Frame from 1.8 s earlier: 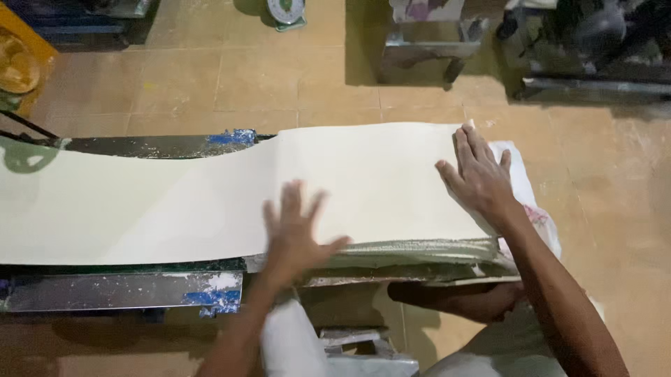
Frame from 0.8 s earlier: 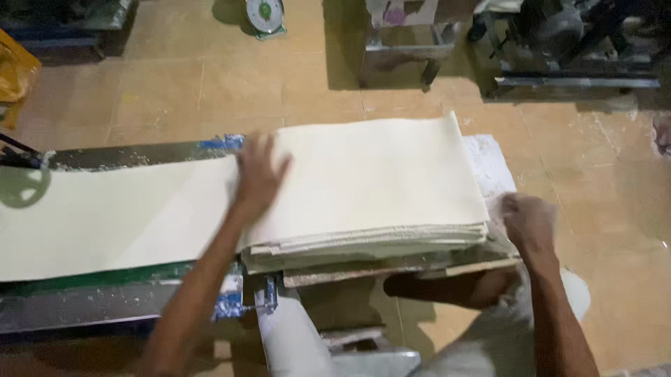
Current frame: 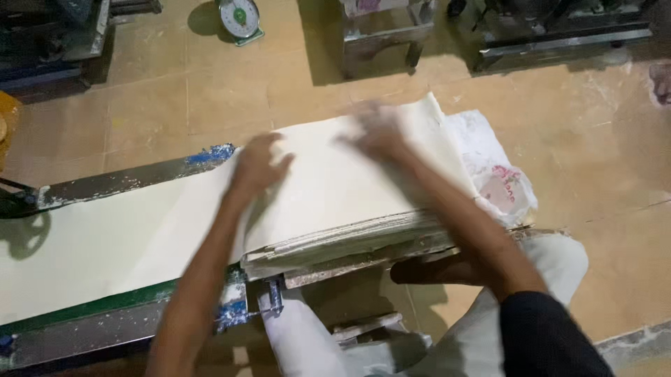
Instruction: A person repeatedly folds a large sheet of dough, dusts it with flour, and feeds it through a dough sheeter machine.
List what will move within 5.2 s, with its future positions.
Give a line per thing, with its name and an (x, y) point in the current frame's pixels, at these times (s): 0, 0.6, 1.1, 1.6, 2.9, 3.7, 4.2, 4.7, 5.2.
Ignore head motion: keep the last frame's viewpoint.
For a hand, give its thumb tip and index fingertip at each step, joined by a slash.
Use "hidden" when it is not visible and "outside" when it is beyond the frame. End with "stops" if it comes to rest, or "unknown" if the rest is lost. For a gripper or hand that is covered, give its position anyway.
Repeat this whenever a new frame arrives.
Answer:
long white dough sheet: (252, 206) (252, 206) (252, 206) (252, 206) (154, 231) (201, 211) (216, 210) (240, 205) (246, 208)
left hand: (298, 152)/(289, 132) (292, 214)/(281, 194) (229, 251)/(218, 234) (102, 291)/(46, 319) (114, 269)/(113, 288) (428, 208)/(408, 211) (482, 229)/(449, 212) (505, 247)/(476, 209) (510, 265)/(489, 207)
right hand: (333, 140)/(349, 117) (337, 179)/(325, 164) (356, 144)/(375, 117) (95, 258)/(81, 235) (111, 198)/(130, 195) (339, 108)/(342, 108) (372, 101)/(387, 107) (404, 110)/(410, 108) (417, 130)/(418, 110)

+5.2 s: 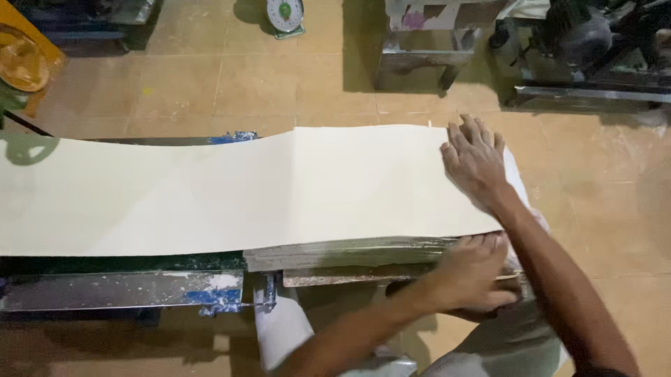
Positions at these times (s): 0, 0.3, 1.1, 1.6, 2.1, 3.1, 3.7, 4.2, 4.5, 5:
left hand: (515, 305)/(505, 242) (342, 166)/(325, 135) (346, 243)/(349, 219) (324, 216)/(324, 186) (323, 212)/(323, 180) (310, 207)/(303, 179) (325, 232)/(318, 199) (291, 149)/(281, 143) (286, 146)/(276, 135) (219, 239)/(208, 220)
right hand: (447, 150)/(451, 130) (427, 183)/(454, 155) (501, 249)/(498, 250) (372, 196)/(375, 176) (367, 158)/(365, 146) (484, 243)/(488, 223) (429, 218)/(429, 205) (455, 155)/(476, 151) (465, 147)/(476, 151) (247, 220)/(243, 191)

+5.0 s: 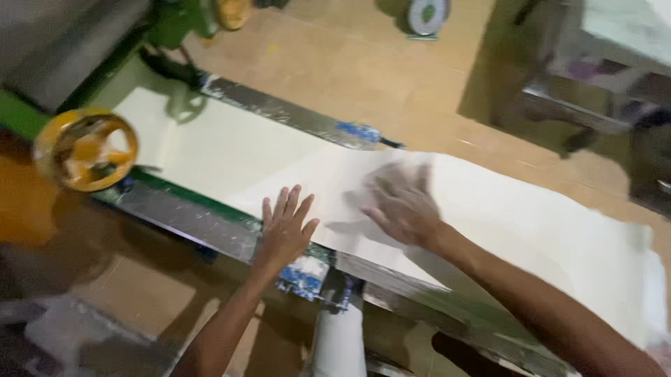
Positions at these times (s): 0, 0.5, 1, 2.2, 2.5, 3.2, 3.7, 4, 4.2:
long white dough sheet: (351, 199) (351, 199) (312, 197) (343, 175) (353, 180) (358, 190) (350, 194) stops
left hand: (317, 220)/(312, 197) (197, 187)/(170, 193) (188, 176)/(179, 177) (640, 369)/(629, 334) outside/(636, 362) (562, 309)/(539, 253) outside (472, 297)/(465, 258) (502, 342)/(479, 291)
right hand: (360, 217)/(362, 186) (222, 123)/(228, 115) (238, 122)/(245, 119) (590, 199)/(589, 175) (605, 209)/(601, 188) (572, 268)/(598, 242) (602, 335)/(608, 350) (642, 332)/(639, 336) (527, 271)/(525, 264)

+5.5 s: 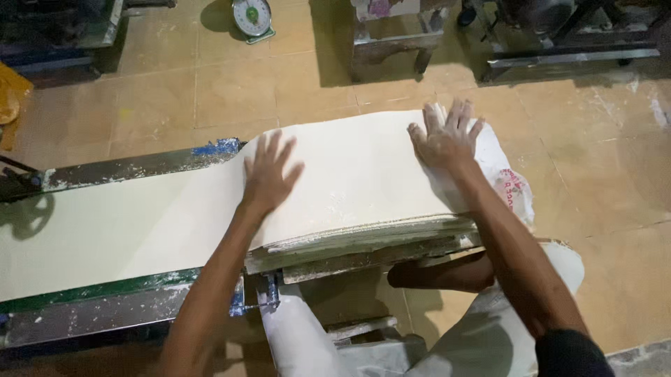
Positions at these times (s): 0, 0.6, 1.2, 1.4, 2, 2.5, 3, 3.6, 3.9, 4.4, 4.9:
long white dough sheet: (252, 204) (252, 204) (252, 204) (252, 204) (220, 223) (208, 226) (166, 204) (219, 196) (224, 193) (245, 190) (257, 197)
left hand: (305, 172)/(297, 147) (248, 233)/(243, 210) (97, 283)/(58, 305) (88, 290)/(80, 306) (86, 289)/(80, 298) (93, 280)/(63, 298) (152, 227)/(159, 227) (454, 207)/(427, 207) (507, 238)/(476, 224) (517, 257)/(497, 230) (438, 227)/(432, 213)
right hand: (406, 133)/(425, 110) (357, 154)/(380, 128) (92, 217)/(88, 197) (101, 201)/(108, 193) (113, 190)/(116, 181) (107, 193)/(111, 198) (187, 122)/(181, 120) (375, 109)/(371, 98) (393, 107)/(390, 100) (419, 106)/(419, 96) (409, 148)/(420, 120)

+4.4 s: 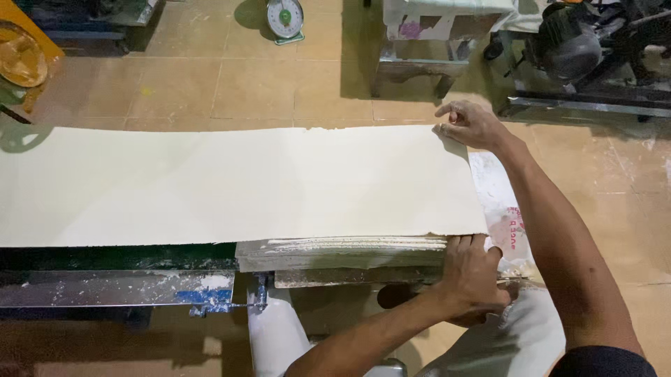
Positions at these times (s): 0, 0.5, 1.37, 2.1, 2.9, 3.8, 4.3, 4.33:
long white dough sheet: (252, 185) (262, 194) (251, 207) stops
left hand: (511, 297)/(494, 266) (436, 254)/(432, 239) (326, 252)/(330, 235) (345, 236)/(342, 221) (307, 210)/(304, 180) (219, 225)/(213, 207) (88, 259)/(47, 282) (89, 259)/(50, 282)
right hand: (435, 132)/(436, 122) (419, 171)/(433, 145) (488, 249)/(495, 250) (333, 157)/(304, 137) (427, 173)/(444, 151) (272, 187)/(271, 157) (109, 188)/(110, 171) (106, 187)/(110, 171)

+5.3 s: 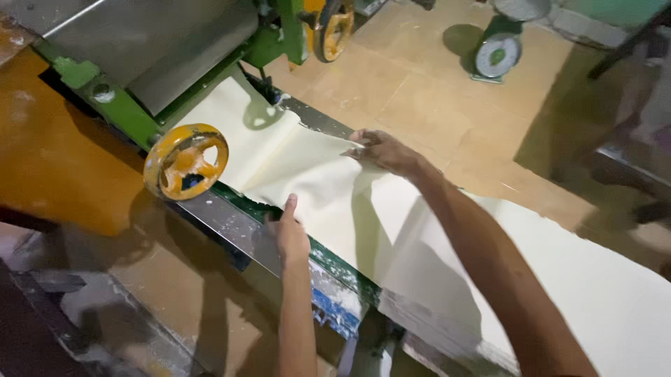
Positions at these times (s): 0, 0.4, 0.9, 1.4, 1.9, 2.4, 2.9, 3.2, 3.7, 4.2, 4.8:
long white dough sheet: (335, 194) (361, 199) (395, 220) (411, 226) (419, 231) (442, 259) (463, 272) stops
left hand: (296, 196)/(272, 204) (528, 286)/(515, 323) outside outside outside (573, 250)/(560, 213) outside/(515, 324) outside/(519, 326) (543, 359)/(533, 306) (524, 334)/(551, 299) (465, 252)/(469, 221)
right hand: (349, 155)/(347, 149) (550, 195)/(540, 172) (656, 254)/(649, 244) outside outside outside outside outside (624, 374)/(634, 338) (595, 290)/(651, 290) (634, 312)/(646, 287)

